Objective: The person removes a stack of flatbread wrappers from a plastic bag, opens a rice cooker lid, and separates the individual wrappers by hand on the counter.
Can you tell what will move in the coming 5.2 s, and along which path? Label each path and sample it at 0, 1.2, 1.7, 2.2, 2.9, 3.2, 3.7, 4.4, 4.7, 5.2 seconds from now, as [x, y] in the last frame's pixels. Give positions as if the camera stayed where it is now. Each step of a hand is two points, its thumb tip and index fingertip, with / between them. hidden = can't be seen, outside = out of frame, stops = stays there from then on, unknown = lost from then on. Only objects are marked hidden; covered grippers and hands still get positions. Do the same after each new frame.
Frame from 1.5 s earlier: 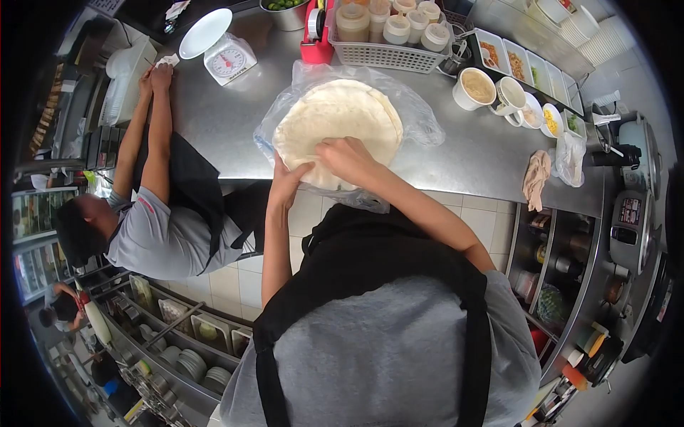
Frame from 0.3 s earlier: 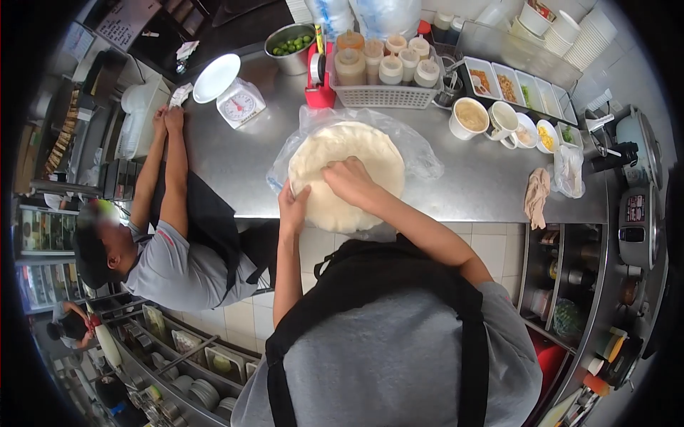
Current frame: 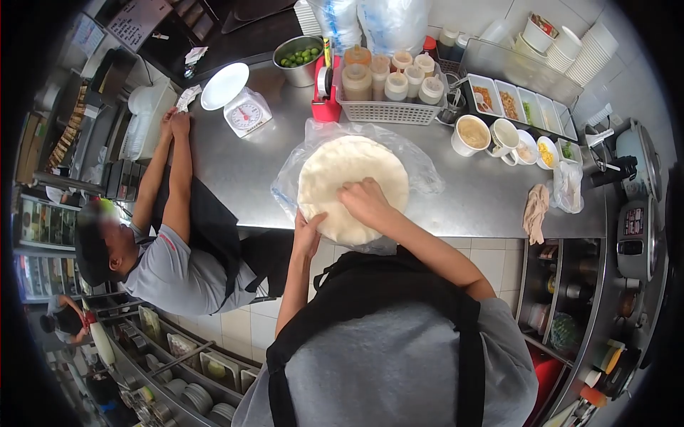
stack of round flatbread wrappers: [352, 192] [353, 198] [353, 199] [358, 198] [345, 202] [336, 210] [314, 218] [304, 221] [295, 208] [295, 217]
thin translucent round wrapper: hidden hidden hidden [365, 192] [375, 203] [374, 212] [361, 218] [360, 219] [361, 211] [351, 218]
left hand: [324, 213]/[316, 196] [320, 200]/[314, 184] [328, 196]/[318, 175] [322, 205]/[318, 202] [317, 214]/[316, 198] [305, 216]/[306, 199] [291, 219]/[291, 198] [266, 225]/[268, 206] [249, 208]/[253, 185] [258, 219]/[264, 192]
right hand: [349, 200]/[347, 200] [336, 192]/[334, 187] [350, 186]/[352, 178] [386, 166]/[391, 159] [386, 176]/[383, 163] [372, 185]/[374, 168] [351, 193]/[351, 184] [357, 201]/[351, 190] [360, 193]/[355, 187] [345, 202]/[341, 194]

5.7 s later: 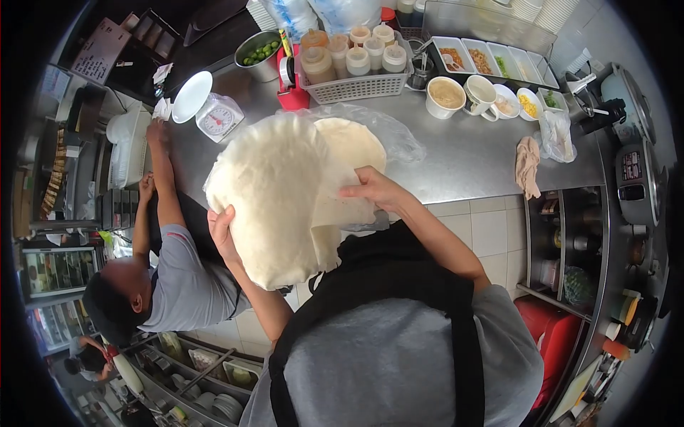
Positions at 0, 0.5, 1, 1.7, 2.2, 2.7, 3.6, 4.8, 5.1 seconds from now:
stack of round flatbread wrappers: [269, 200] [253, 190] [248, 178] [283, 157] [257, 177] [226, 216] [277, 176] [316, 159] [334, 171]
thin translucent round wrapper: [340, 203] [338, 205] [333, 209] [378, 197] [365, 220] [433, 181] [473, 159] stops
left hand: [230, 208]/[234, 179] [207, 205]/[215, 179] [201, 199]/[221, 167] [232, 172]/[240, 139] [201, 195]/[212, 161] [188, 229]/[197, 202] [246, 174]/[249, 159] [286, 187]/[278, 161] [293, 202]/[305, 192]
right hand: [336, 190]/[330, 185] [340, 196]/[332, 188] [336, 206]/[332, 203] [389, 206]/[378, 197] [360, 220]/[355, 218] [463, 163]/[451, 161] [468, 146]/[485, 124] [357, 209]/[353, 204] [325, 212]/[327, 208]

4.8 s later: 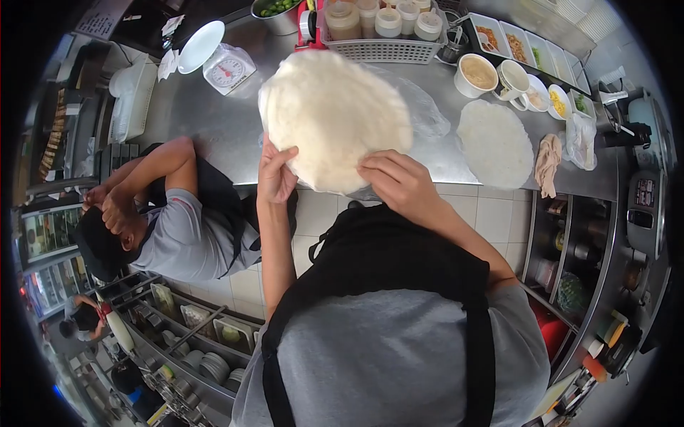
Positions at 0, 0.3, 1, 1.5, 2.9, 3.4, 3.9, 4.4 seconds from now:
stack of round flatbread wrappers: [333, 120] [350, 135] [352, 141] [354, 140] [355, 140] [351, 138] [344, 137] [338, 132]
thin translucent round wrapper: hidden hidden [340, 180] [339, 172] [335, 158] [336, 161] [337, 148] [327, 130]
left hand: [296, 148]/[289, 118] [301, 163]/[315, 154] [332, 175]/[314, 156] [338, 174]/[312, 152] [318, 154]/[308, 137] [314, 151]/[311, 139] [305, 154]/[298, 136] [343, 164]/[331, 152]
right hand: [373, 180]/[370, 175] [335, 177]/[338, 174] [343, 176]/[343, 174] [350, 170]/[352, 167] [329, 152]/[329, 144] [338, 153]/[339, 148] [344, 125]/[346, 122] [343, 135]/[343, 125]

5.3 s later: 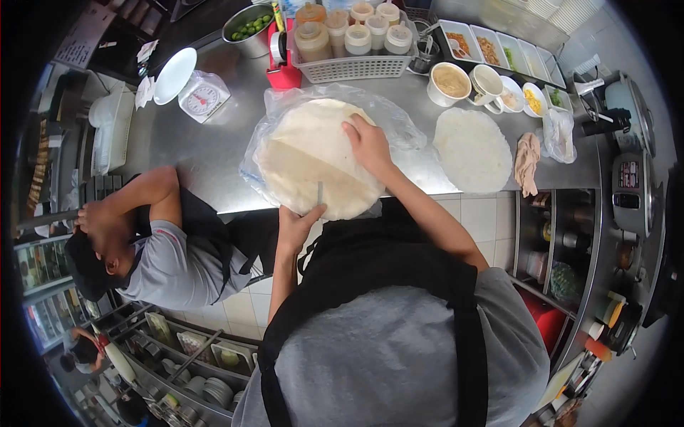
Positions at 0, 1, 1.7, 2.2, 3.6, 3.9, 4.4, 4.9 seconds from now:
stack of round flatbread wrappers: [318, 167] [279, 175] [275, 171] [267, 181] [214, 270] [214, 260] [228, 249] [274, 199]
thin translucent round wrapper: [318, 144] [320, 165] [326, 161] [322, 167] [314, 169] [320, 150] [450, 130] [471, 155]
left hand: [324, 208]/[310, 185] [258, 188]/[251, 164] [255, 189]/[253, 174] [248, 208]/[246, 195] [180, 289]/[173, 273] [176, 279]/[168, 261] [188, 262]/[182, 242] [238, 196]/[237, 177]
right hand: [343, 130]/[346, 126] [315, 144]/[317, 137] [307, 158]/[302, 134] [297, 165]/[290, 143] [307, 200]/[296, 188] [335, 135]/[309, 133] [496, 109]/[468, 79] [513, 140]/[522, 139]

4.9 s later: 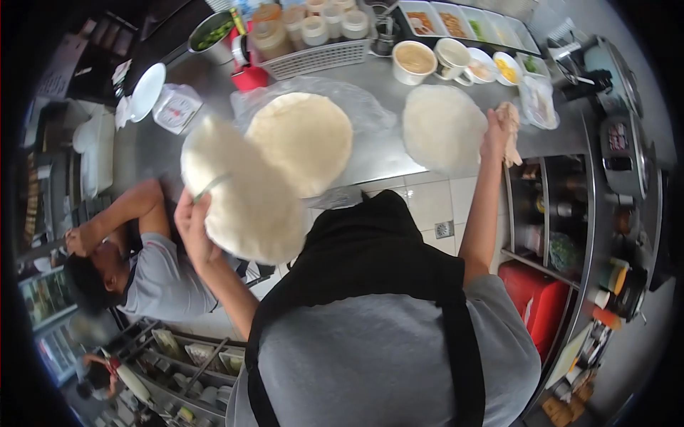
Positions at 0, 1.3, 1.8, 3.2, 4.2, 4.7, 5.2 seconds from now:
stack of round flatbread wrappers: [242, 194] [290, 153] [292, 153] [295, 154] [292, 133] [295, 147] [296, 150]
left hand: [207, 196]/[205, 178] [276, 204]/[257, 182] [281, 210]/[254, 182] [271, 184]/[264, 180] [272, 183]/[265, 168] [284, 188]/[273, 175] [274, 183]/[257, 165]
right hand: [488, 110]/[498, 107] [291, 214]/[285, 197] [295, 208]/[297, 202] [270, 183]/[276, 176] [283, 180]/[282, 173] [288, 169]/[292, 167] [282, 166]/[283, 162]

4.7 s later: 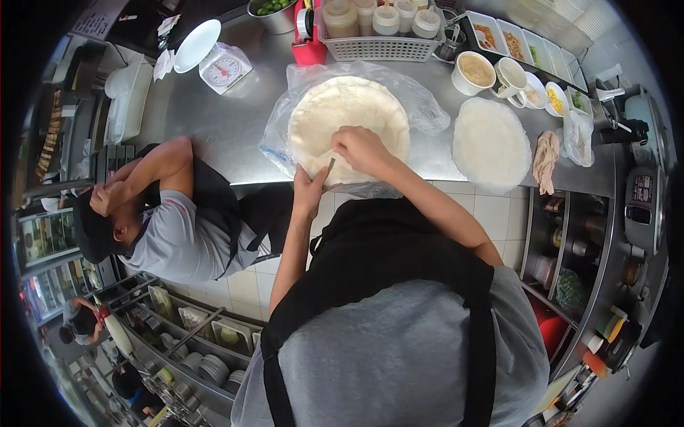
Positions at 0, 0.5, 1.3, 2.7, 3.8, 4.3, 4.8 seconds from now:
stack of round flatbread wrappers: [348, 130] [348, 133] [344, 135] [339, 144] [337, 145] [327, 149] [260, 153]
thin translucent round wrapper: [327, 160] [332, 155] [330, 159] [328, 156] [334, 143] [360, 135] [363, 122]
left hand: [329, 169]/[319, 153] [319, 161]/[304, 140] [316, 166]/[305, 149] [306, 166]/[300, 153] [298, 137]/[289, 137] [295, 135]/[296, 124] [209, 139]/[223, 111]
right hand: [337, 151]/[341, 149] [332, 146]/[333, 142] [331, 144]/[333, 141] [323, 136]/[324, 132] [325, 126]/[328, 116] [343, 117]/[348, 106] [396, 106]/[382, 95]

